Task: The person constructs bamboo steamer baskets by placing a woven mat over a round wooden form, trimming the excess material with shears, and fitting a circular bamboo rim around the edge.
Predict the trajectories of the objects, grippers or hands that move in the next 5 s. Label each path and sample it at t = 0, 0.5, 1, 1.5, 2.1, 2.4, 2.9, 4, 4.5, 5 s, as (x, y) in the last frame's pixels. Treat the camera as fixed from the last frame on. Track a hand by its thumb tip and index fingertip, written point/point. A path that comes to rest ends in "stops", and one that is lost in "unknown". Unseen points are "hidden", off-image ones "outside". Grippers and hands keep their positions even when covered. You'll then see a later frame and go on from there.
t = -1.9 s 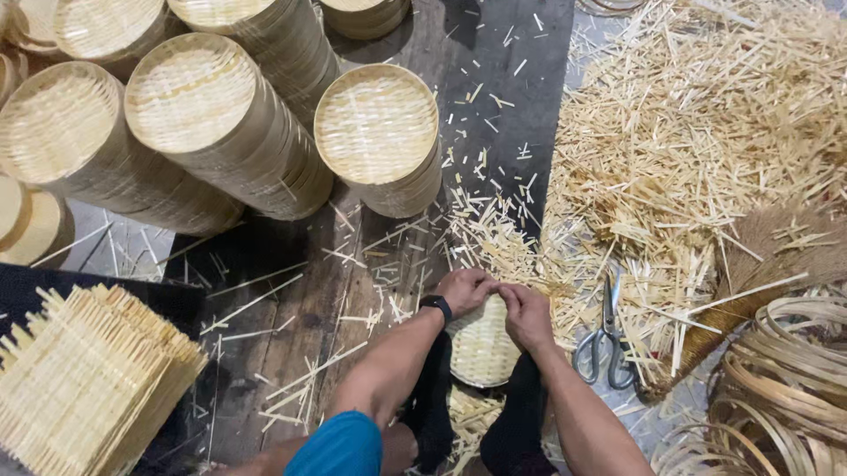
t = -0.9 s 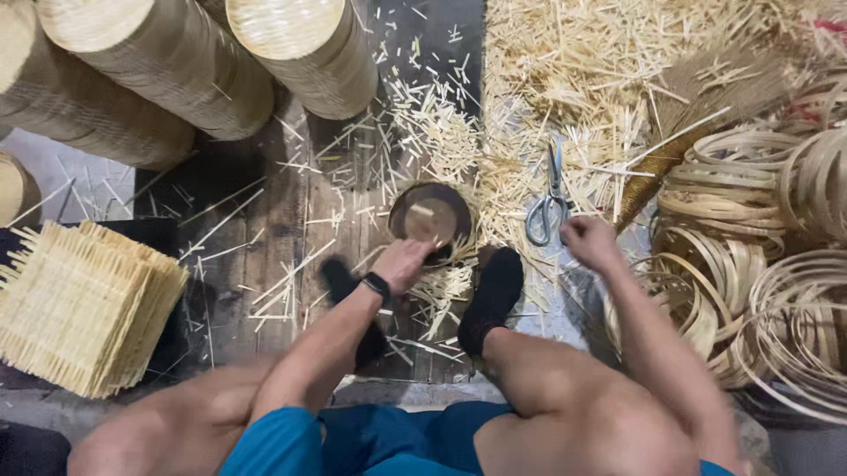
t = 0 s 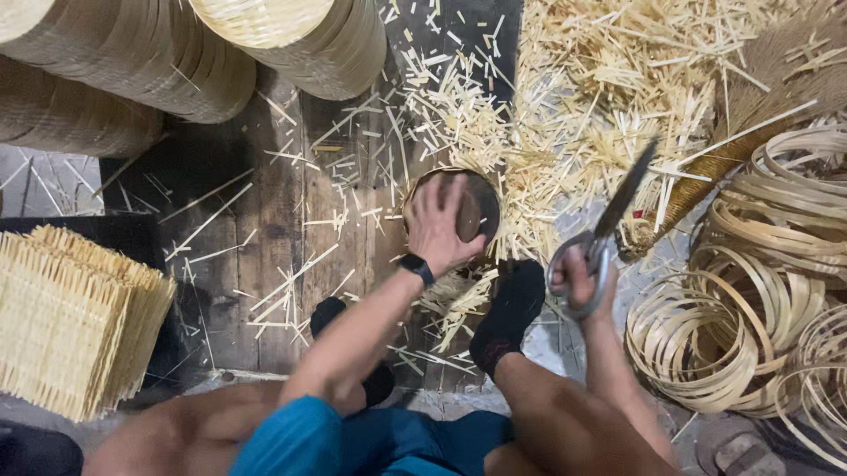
round woven bamboo tray: (453, 214) (453, 217) (462, 222) (465, 229) (458, 230) (459, 233) (447, 233) stops
dark round wooden form: (453, 214) (453, 217) (462, 222) (465, 229) (458, 230) (459, 233) (447, 233) stops
large metal shears: (600, 238) (554, 254) (544, 225) (532, 215) (526, 221) (519, 217) (516, 221) (509, 214) (512, 217) (526, 220)
left hand: (477, 247)/(469, 187) (476, 250)/(467, 191) (479, 252)/(481, 197) (467, 266)/(494, 215) (468, 267)/(484, 210) (476, 259)/(480, 204) (469, 279)/(482, 219) (470, 261)/(462, 201) (463, 271)/(479, 220) (457, 268)/(478, 223)
right hand: (559, 253)/(560, 262) (536, 259)/(556, 275) (550, 241)/(570, 230) (541, 236)/(567, 224) (533, 237)/(559, 227) (530, 236)/(554, 221) (527, 241)/(546, 230) (520, 236)/(546, 221) (528, 231)/(545, 215) (538, 241)/(555, 222)

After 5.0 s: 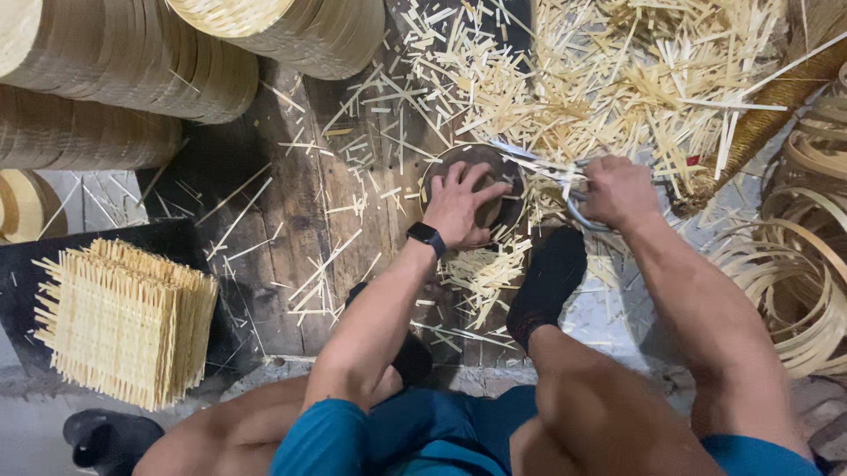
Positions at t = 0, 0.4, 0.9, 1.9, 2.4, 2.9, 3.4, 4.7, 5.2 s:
round woven bamboo tray: (474, 193) (477, 198) (495, 197) (489, 205) (492, 186) (488, 189) (490, 200) (521, 186) (522, 187)
dark round wooden form: (474, 193) (480, 197) (500, 194) (496, 207) (504, 193) (491, 204) (481, 232) (499, 266) (497, 266)
large metal shears: (561, 175) (554, 175) (638, 152) (655, 172) stops
left hand: (485, 233)/(505, 183) (472, 242)/(509, 202) (495, 172)/(469, 140) (446, 203)/(439, 202) (458, 209)/(466, 209) (476, 226)/(471, 210) (451, 209)/(444, 185) (500, 210)/(497, 174) (505, 211)/(506, 178)
right hand: (576, 196)/(596, 173) (568, 192)/(593, 181) (621, 189)/(658, 169) (533, 206)/(539, 199) (526, 217)/(526, 222) (524, 217)/(519, 220) (523, 213)/(557, 176) (519, 210)/(513, 206) (522, 212)/(526, 202)

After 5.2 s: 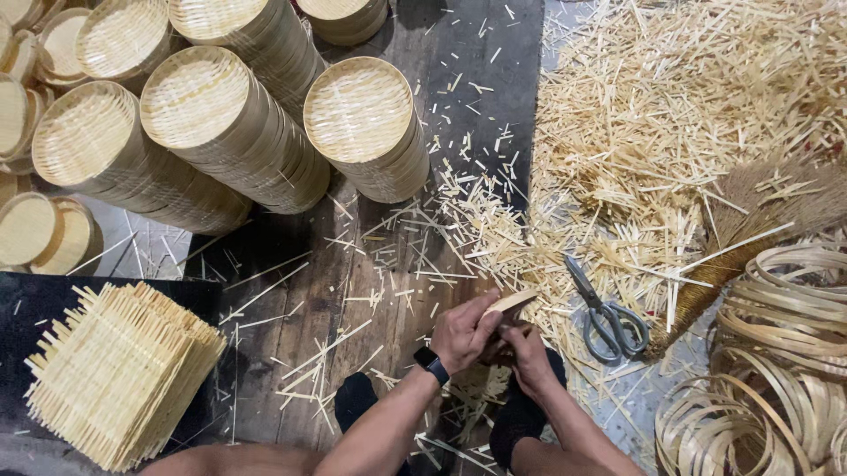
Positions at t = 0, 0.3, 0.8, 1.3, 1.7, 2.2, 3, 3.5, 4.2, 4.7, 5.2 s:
round woven bamboo tray: (508, 305) (503, 297) (426, 276) (482, 323) (488, 309) (479, 315) (495, 325) (491, 318) (502, 290) (349, 130) (338, 125)
dark round wooden form: (503, 331) (500, 318) (496, 299) (513, 270) stops
large metal shears: (603, 313) (603, 313) (603, 313) (603, 313) (603, 313) (601, 311) (579, 306) (605, 304) (587, 313) stops
left hand: (499, 314)/(499, 293) (482, 294)/(487, 283) (383, 244)/(390, 243) (463, 272)/(463, 271) (446, 291)/(447, 281) (441, 300)/(430, 288) (476, 268)/(477, 267) (465, 268)/(467, 262) (473, 337)/(492, 321) (340, 156)/(361, 148) (373, 188)/(388, 168)
right hand: (506, 330)/(508, 325) (500, 337)/(512, 325) (512, 320)/(509, 311) (527, 320)/(537, 309) (528, 326)/(533, 317) (607, 330)/(632, 319) (586, 330)/(608, 308) (591, 324)/(616, 318) (516, 370)/(519, 365) stops

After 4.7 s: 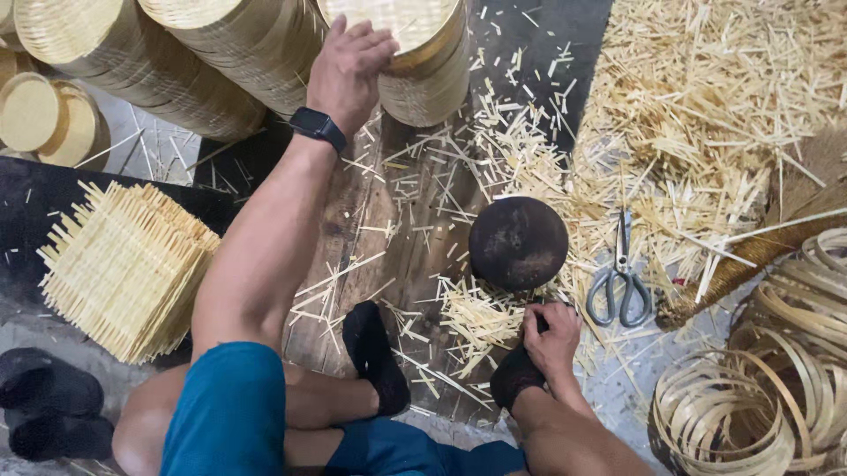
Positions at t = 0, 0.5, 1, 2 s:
square woven bamboo mat: (116, 270) (116, 270) (116, 270) (128, 256)
left hand: (375, 55)/(401, 47) (410, 98)/(430, 75) (403, 228)/(422, 212) (171, 280)/(156, 274)
right hand: (527, 312)/(530, 311) (527, 312)/(529, 310) (538, 297)/(540, 297) (542, 278)/(548, 275)

